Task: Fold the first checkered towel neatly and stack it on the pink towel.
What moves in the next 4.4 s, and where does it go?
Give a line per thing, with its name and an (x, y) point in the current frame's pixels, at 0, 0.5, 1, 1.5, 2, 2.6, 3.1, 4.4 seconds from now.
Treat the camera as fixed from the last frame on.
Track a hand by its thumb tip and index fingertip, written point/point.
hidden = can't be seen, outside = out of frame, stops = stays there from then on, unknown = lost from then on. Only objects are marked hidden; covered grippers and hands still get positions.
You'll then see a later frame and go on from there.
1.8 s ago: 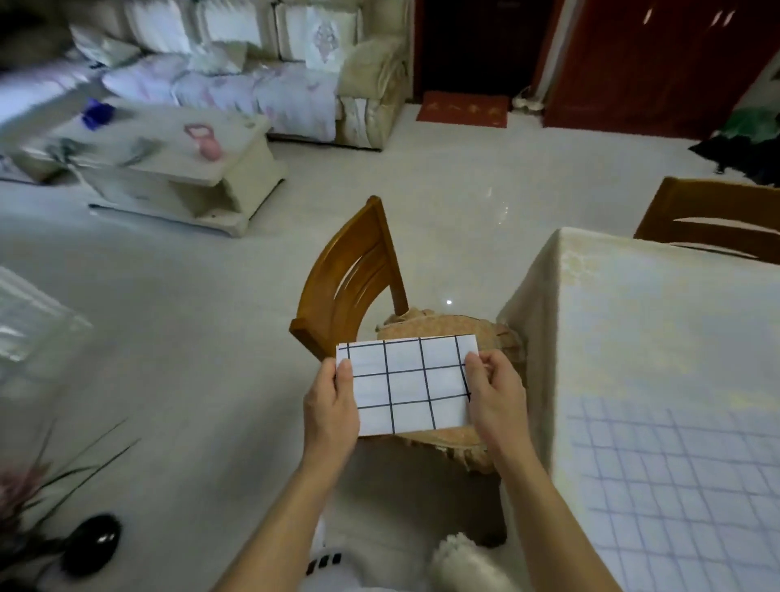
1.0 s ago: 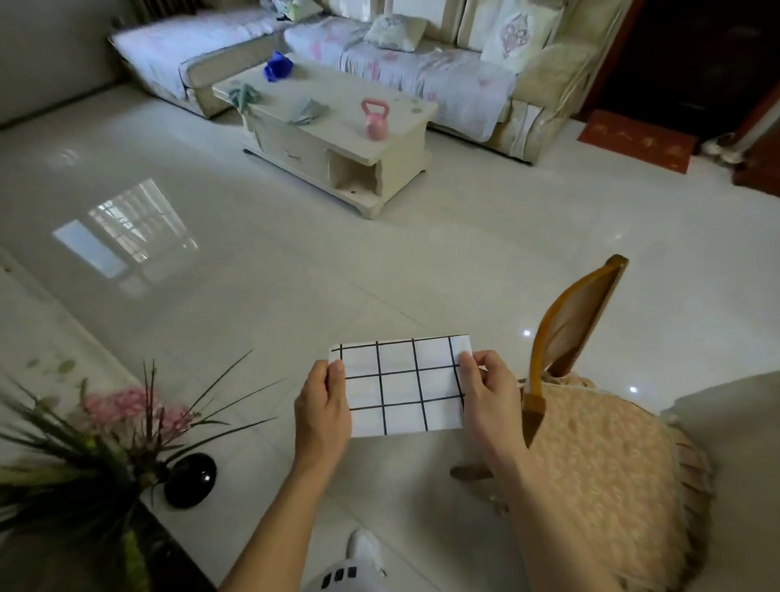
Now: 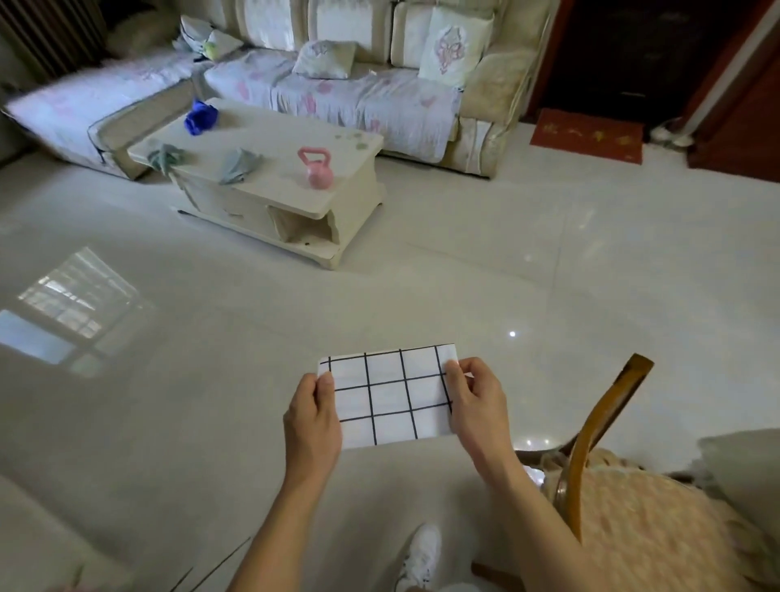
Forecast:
white checkered towel: (389, 397) (476, 327) (500, 251) (521, 196) (625, 184) (770, 193) outside outside
left hand: (323, 376)/(321, 407) (421, 301)/(415, 323) (463, 222)/(453, 235) (491, 171)/(480, 179) (600, 155)/(588, 162) (748, 159)/(727, 169) outside outside
right hand: (452, 363)/(448, 385) (538, 313)/(528, 328) (555, 252)/(546, 263) (573, 201)/(563, 211) (679, 197)/(668, 205) outside outside outside

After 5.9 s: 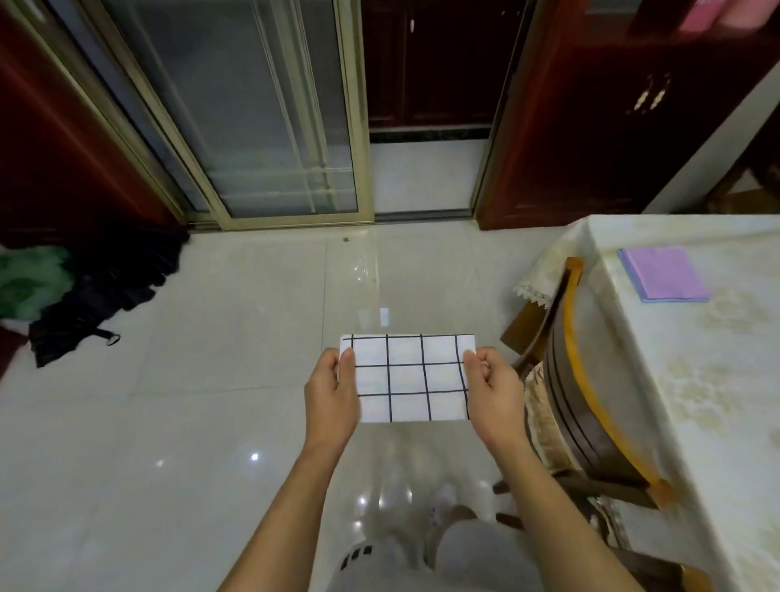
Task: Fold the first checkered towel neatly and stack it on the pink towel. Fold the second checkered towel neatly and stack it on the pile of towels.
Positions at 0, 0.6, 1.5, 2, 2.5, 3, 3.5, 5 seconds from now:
white checkered towel: (408, 378) (443, 250) (596, 214) (671, 239) (680, 255) (668, 276) (669, 275) (742, 166)
left hand: (348, 351)/(344, 381) (403, 215)/(404, 234) (579, 173)/(572, 183) (662, 209)/(648, 205) (672, 227)/(663, 222) (670, 242)/(661, 242) (672, 240)/(660, 241) outside
right hand: (471, 354)/(469, 375) (497, 221)/(493, 235) (654, 222)/(641, 230) (720, 269)/(708, 261) (725, 281)/(719, 282) (706, 302)/(696, 309) (711, 301)/(701, 308) outside

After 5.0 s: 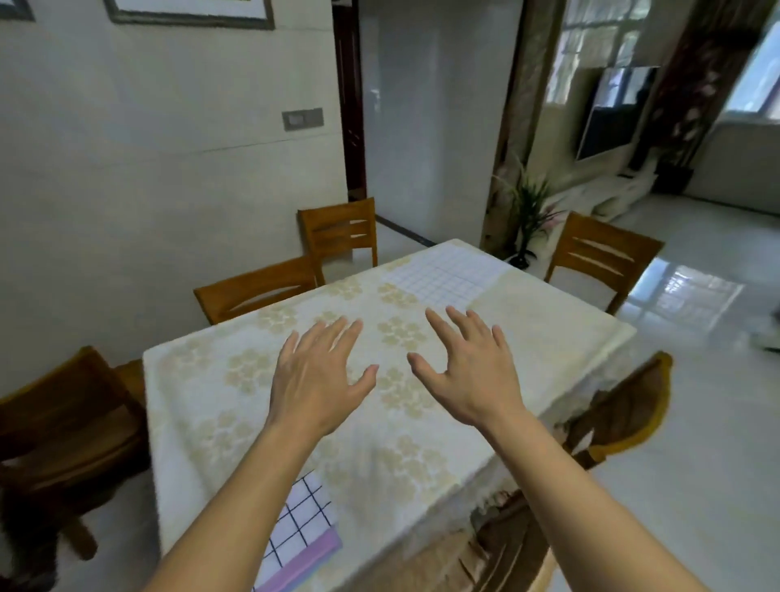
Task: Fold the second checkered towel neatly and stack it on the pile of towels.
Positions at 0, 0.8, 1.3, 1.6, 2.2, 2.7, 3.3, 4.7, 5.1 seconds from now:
left hand: (375, 360)/(356, 315) outside/(756, 439) outside outside outside outside outside outside outside
right hand: (412, 352)/(430, 307) outside outside outside outside outside outside outside outside

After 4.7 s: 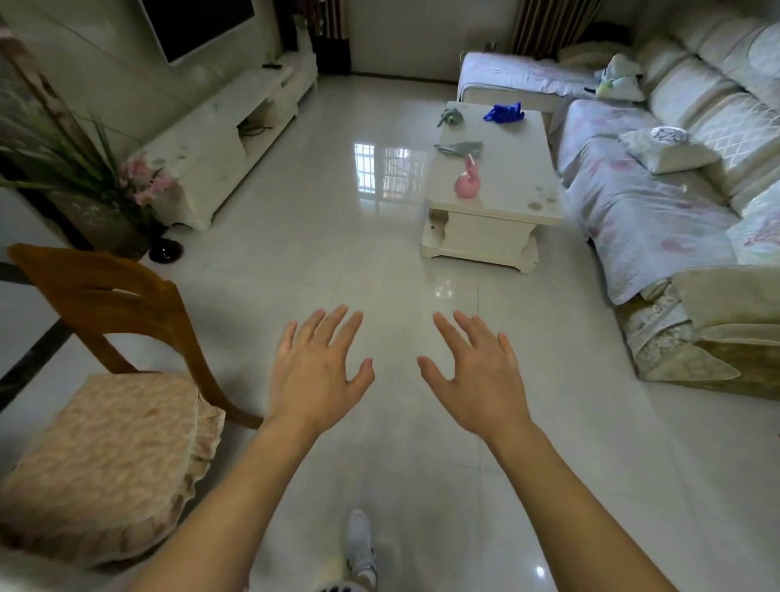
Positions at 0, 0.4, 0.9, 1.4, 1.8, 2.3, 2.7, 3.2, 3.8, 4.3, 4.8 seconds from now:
left hand: (369, 358)/(353, 316) (309, 266)/(298, 239) (278, 229)/(266, 210) (269, 157)/(251, 150) (237, 147)/(214, 143) (151, 141)/(124, 137) (73, 143)/(41, 143) (4, 150)/outside outside outside outside
right hand: (423, 354)/(441, 310) (353, 260)/(368, 231) (312, 216)/(324, 197) (297, 146)/(297, 138) (267, 140)/(262, 130) (182, 137)/(171, 122) (102, 135)/(87, 122) (25, 136)/(8, 125) outside outside outside

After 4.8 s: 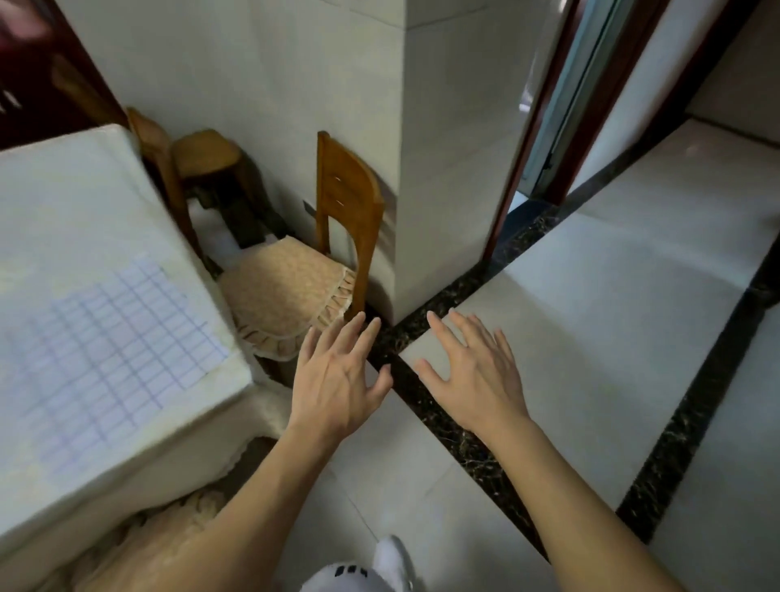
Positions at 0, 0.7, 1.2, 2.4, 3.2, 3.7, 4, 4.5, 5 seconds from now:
white checkered towel: (112, 361) (112, 361) (112, 361) (112, 361) (117, 353) (115, 354) (113, 350) (123, 358) (149, 387)
left hand: (391, 365)/(376, 318) (282, 296)/(258, 269) (195, 298)/(160, 294) (87, 443)/(90, 438) (102, 439)/(97, 440) (133, 424)/(111, 428) (110, 439)/(96, 434) (102, 461)/(88, 463) (149, 487)/(136, 489)
right hand: (419, 357)/(434, 308) (301, 270)/(303, 238) (212, 257)/(196, 232) (188, 382)/(177, 371) (188, 373)/(192, 373) (163, 361)/(174, 366) (171, 358)/(179, 360) (199, 356)/(207, 360) (248, 355)/(250, 355)

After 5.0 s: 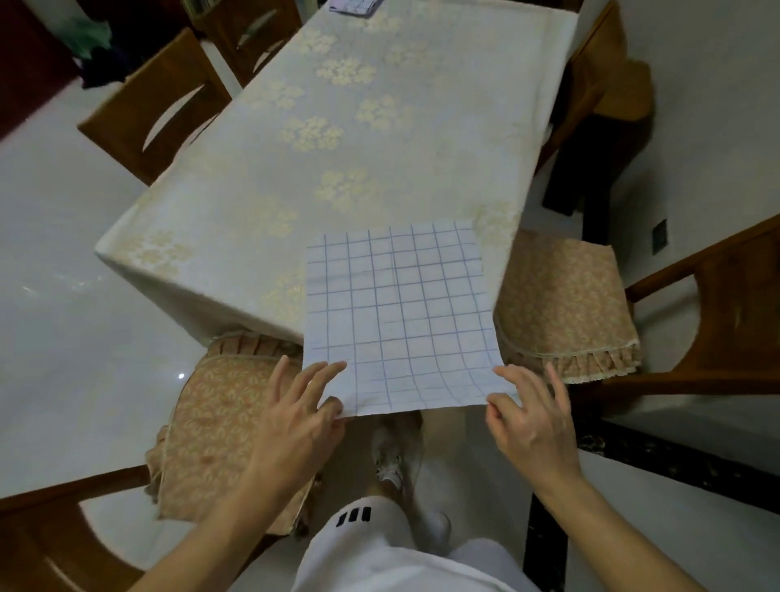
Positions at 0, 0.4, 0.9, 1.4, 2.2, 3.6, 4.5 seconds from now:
white checkered towel: (400, 317) (398, 301) (398, 292) (398, 299) (399, 303) (393, 298) (394, 290)
left hand: (336, 427)/(328, 420) (325, 366)/(317, 366) (322, 259)/(318, 258) (328, 240)/(324, 237) (323, 247)/(321, 228) (366, 298)/(346, 271) (373, 279)/(358, 252)
right hand: (498, 404)/(501, 409) (490, 340)/(493, 343) (463, 243)/(463, 246) (450, 229)/(450, 229) (443, 226)/(442, 218) (426, 284)/(446, 255) (446, 273)/(467, 255)

